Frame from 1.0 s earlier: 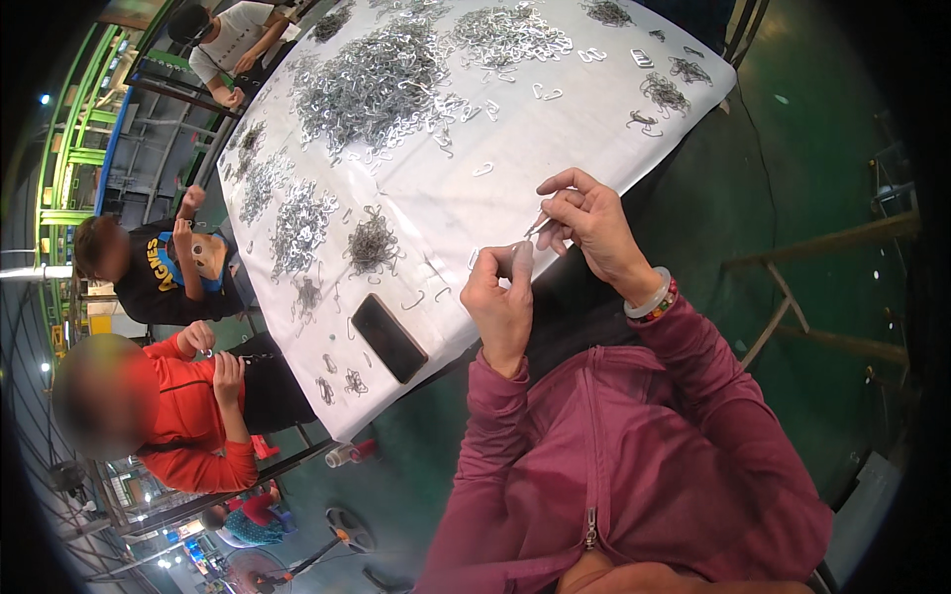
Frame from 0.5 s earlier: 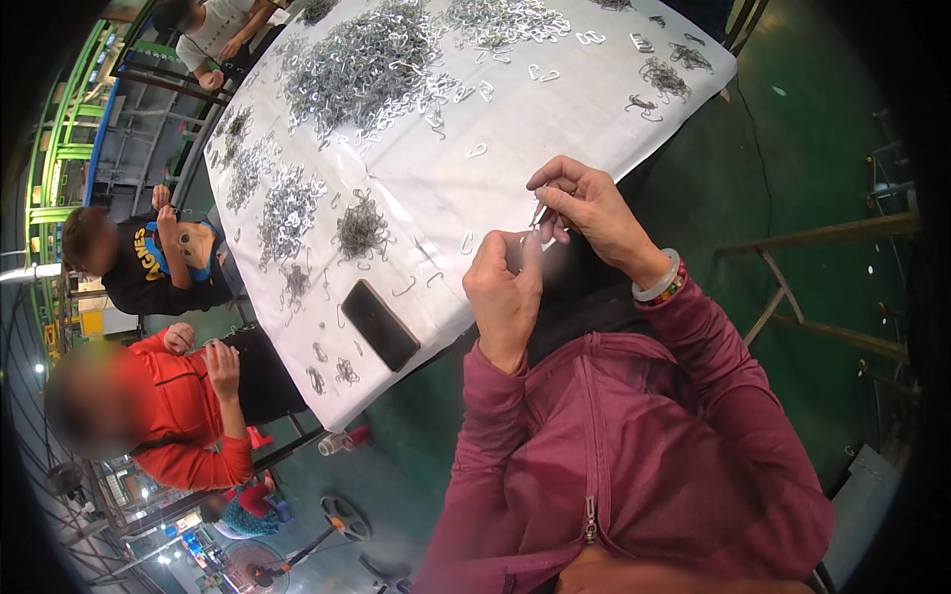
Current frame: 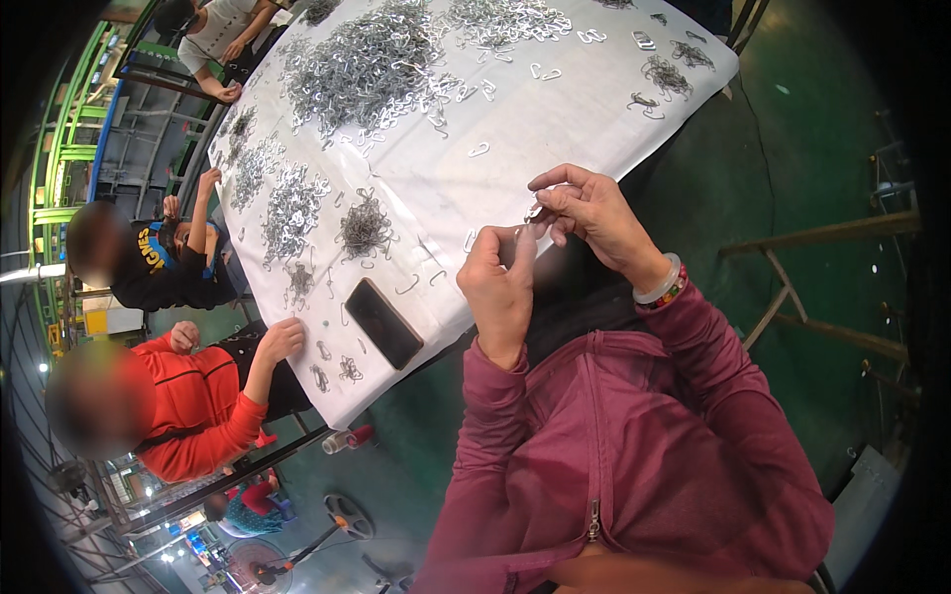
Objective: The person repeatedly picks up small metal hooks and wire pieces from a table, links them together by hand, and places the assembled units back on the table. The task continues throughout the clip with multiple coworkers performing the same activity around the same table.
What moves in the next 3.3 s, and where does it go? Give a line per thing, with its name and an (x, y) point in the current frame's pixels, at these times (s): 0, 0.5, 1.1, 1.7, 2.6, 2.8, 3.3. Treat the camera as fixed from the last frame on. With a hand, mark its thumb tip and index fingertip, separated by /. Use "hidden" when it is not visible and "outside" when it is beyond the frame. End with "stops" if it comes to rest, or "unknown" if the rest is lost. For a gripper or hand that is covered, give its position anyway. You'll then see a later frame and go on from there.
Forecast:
small silver metal hook with wire clip: (533, 212) (549, 208) (558, 207) (565, 219) (588, 220) (598, 225) (619, 220)
left hand: (526, 232)/(520, 240) (545, 229)/(534, 237) (552, 226)/(543, 231) (565, 235)/(559, 232) (594, 246)/(581, 233) (603, 242)/(595, 243) (602, 224)/(628, 257)
right hand: (545, 192)/(533, 188) (556, 185)/(551, 182) (559, 177)/(552, 167) (568, 187)/(571, 184) (594, 191)/(592, 185) (614, 184)/(612, 178) (628, 186)/(620, 181)

